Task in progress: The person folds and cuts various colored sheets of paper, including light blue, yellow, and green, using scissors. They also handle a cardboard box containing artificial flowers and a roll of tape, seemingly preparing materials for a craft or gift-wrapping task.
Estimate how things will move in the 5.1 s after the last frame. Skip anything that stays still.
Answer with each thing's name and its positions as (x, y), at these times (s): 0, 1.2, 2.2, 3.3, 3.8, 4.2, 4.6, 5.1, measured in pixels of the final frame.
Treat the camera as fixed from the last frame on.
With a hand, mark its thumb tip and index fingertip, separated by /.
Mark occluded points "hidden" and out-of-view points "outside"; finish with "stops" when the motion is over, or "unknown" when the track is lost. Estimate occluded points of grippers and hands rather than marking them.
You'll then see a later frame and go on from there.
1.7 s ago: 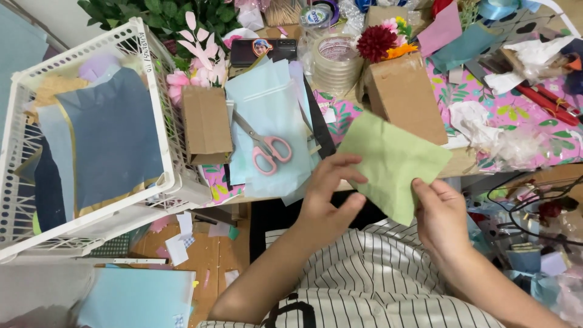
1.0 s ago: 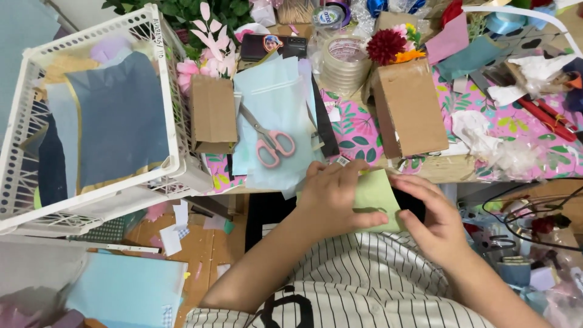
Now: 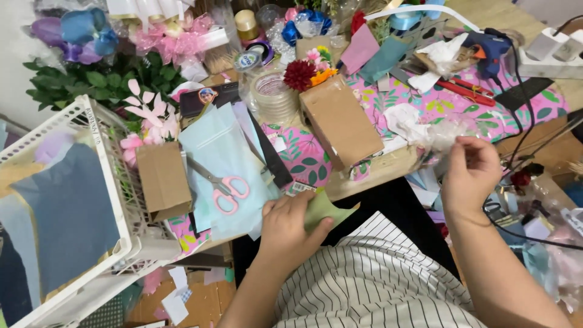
green and yellow paper sheet: (326, 211) (321, 209) (323, 200) (327, 249) (327, 253) (325, 249) (325, 252) (331, 244)
left hand: (329, 220)/(314, 196) (311, 206)/(306, 191) (285, 224)/(276, 199) (311, 232)/(304, 231) (313, 226)/(312, 230) (303, 213)/(307, 214) (311, 219)/(311, 221) (318, 215)/(320, 218)
right hand: (460, 144)/(461, 141) (428, 160)/(437, 140) (368, 189)/(363, 185) (342, 223)/(338, 219) (326, 228)/(325, 229) (328, 225)/(324, 228) (323, 227)/(321, 228) (327, 224)/(323, 228)

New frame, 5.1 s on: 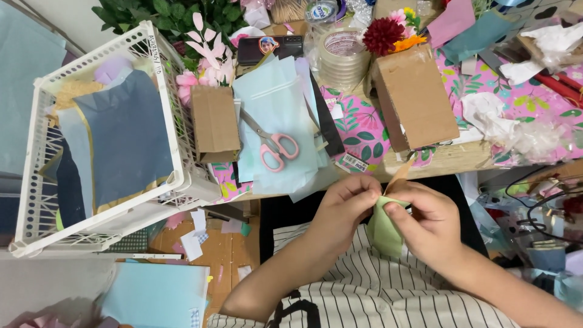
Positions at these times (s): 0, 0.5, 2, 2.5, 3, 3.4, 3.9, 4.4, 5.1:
green and yellow paper sheet: (387, 224) (382, 223) (388, 199) (404, 196) (392, 222) (395, 228) (417, 221) (435, 195) (413, 180)
left hand: (377, 192)/(378, 195) (375, 192)/(378, 192) (338, 173)/(340, 180) (325, 175)/(329, 178) (393, 226)/(381, 211) (389, 213)/(371, 216) (417, 203)/(384, 212) (430, 187)/(409, 182) (401, 159)/(390, 162)
right hand: (390, 202)/(383, 205) (389, 201)/(382, 200) (435, 176)/(432, 173) (457, 165)/(454, 169) (394, 201)/(387, 197) (389, 207)/(381, 203) (420, 212)/(419, 210) (513, 164)/(516, 162) (529, 146)/(524, 145)

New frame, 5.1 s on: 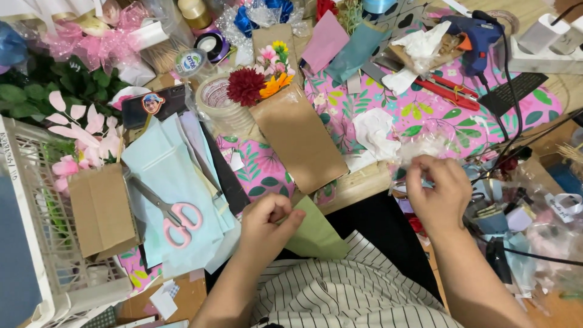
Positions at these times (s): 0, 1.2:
green and yellow paper sheet: (314, 232) (208, 236)
left hand: (300, 211)/(287, 219) (184, 298)/(189, 304)
right hand: (420, 163)/(414, 163) (264, 232)/(234, 248)

